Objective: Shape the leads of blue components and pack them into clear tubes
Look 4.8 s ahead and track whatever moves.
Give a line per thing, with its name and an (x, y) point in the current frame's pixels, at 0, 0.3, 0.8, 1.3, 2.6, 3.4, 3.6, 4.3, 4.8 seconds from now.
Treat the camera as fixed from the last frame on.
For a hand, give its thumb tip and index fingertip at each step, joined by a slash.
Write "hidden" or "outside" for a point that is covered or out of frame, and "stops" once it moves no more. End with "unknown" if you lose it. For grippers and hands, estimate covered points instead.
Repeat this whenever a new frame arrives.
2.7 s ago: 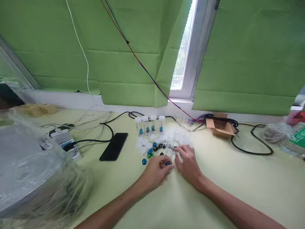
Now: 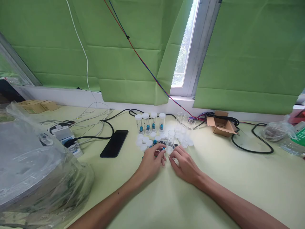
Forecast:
blue metallic component: (163, 149) (162, 149) (162, 151) (163, 152) (165, 157) (167, 162) stops
left hand: (166, 149)/(168, 148) (164, 144)/(165, 147) (165, 145)/(166, 148) (165, 147)/(166, 149) (171, 158)/(169, 155) (172, 154)/(172, 162) stops

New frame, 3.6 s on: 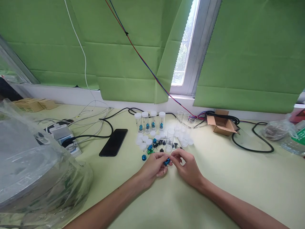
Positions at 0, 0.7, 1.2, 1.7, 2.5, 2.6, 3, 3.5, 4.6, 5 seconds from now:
blue metallic component: (167, 162) (167, 163) (167, 162) (168, 161) (167, 160) (167, 160) (167, 160) (167, 159) (154, 146) (156, 147)
left hand: (172, 154)/(171, 162) (173, 155)/(171, 163) (172, 154)/(172, 161) (172, 153)/(173, 161) (172, 152)/(172, 158) (172, 152)/(172, 158) (172, 151)/(171, 157) (171, 151)/(170, 155) (156, 139)/(155, 141) (157, 140)/(157, 142)
right hand: (171, 156)/(172, 160) (171, 156)/(171, 162) (171, 156)/(171, 161) (172, 156)/(171, 161) (176, 152)/(175, 156) (175, 154)/(173, 156) (175, 156)/(173, 157) (174, 156)/(174, 156) (169, 163)/(165, 162) (171, 161)/(171, 162)

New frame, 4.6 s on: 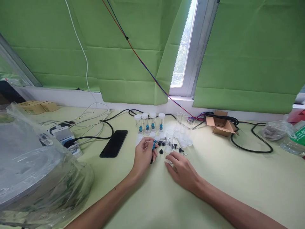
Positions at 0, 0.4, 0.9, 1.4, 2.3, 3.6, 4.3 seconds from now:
blue metallic component: (154, 146) (155, 147) (156, 148) (156, 149) (157, 149) (157, 151) (159, 151)
left hand: (156, 139)/(155, 142) (157, 141)/(156, 143) (158, 142)/(158, 143) (157, 142)/(157, 143) (158, 143)/(158, 144) (160, 144)/(160, 145) (161, 144)/(160, 147)
right hand: (168, 163)/(165, 162) (171, 162)/(171, 163) (171, 160)/(172, 163) (172, 157)/(173, 159) (174, 156)/(170, 149) (176, 155)/(176, 147) (177, 154)/(177, 152)

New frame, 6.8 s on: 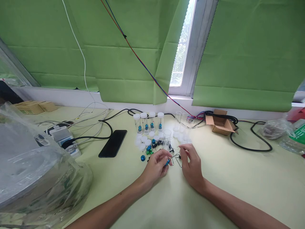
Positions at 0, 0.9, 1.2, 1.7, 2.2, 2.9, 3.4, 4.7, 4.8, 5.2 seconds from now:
blue metallic component: (168, 162) (167, 162) (166, 162) (166, 162) (166, 163) (168, 165) (162, 155) (158, 155) stops
left hand: (172, 156)/(171, 158) (171, 156)/(170, 156) (170, 155)/(170, 156) (169, 155)/(170, 155) (171, 156)/(172, 156) (173, 159)/(173, 160) (164, 149)/(166, 150) (159, 149)/(160, 149) stops
right hand: (183, 149)/(179, 149) (183, 148)/(179, 148) (182, 148)/(179, 148) (182, 148)/(179, 148) (180, 149)/(177, 148) (177, 149)/(175, 148) (176, 153)/(172, 153) (175, 155)/(172, 157) stops

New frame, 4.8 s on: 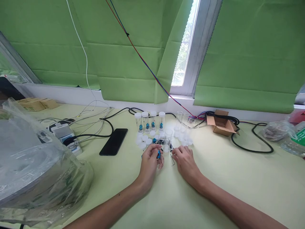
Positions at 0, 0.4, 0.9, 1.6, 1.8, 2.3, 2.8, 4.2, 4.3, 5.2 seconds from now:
small metal hex key: hidden (172, 155) (171, 153) (169, 155) (172, 151) (179, 150) (173, 149) (168, 158) stops
left hand: (161, 148)/(161, 148) (161, 148)/(162, 148) (162, 148)/(162, 150) (162, 150)/(163, 151) (162, 150)/(163, 150) (162, 149)/(162, 149) (161, 149)/(162, 150) (167, 154)/(168, 156) (167, 155)/(169, 156) (167, 155)/(170, 156)
right hand: (175, 155)/(173, 156) (175, 153)/(172, 157) (175, 152)/(173, 156) (173, 155)/(169, 158) (174, 150)/(172, 154) (180, 149)/(179, 152) (174, 148)/(175, 153) (171, 158)/(168, 161) stops

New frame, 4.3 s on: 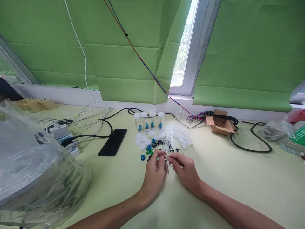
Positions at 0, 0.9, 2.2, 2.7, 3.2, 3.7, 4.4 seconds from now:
left hand: (166, 155)/(168, 157) (167, 155)/(170, 156) (165, 157)/(170, 157) (166, 157)/(171, 158) (166, 156)/(171, 157) (170, 160)/(173, 153) (169, 159)/(172, 153)
right hand: (170, 158)/(167, 161) (170, 158)/(168, 159) (170, 159)/(171, 148) (170, 158)/(171, 149) (171, 157)/(171, 148) (173, 156)/(175, 147) (173, 157)/(177, 150)

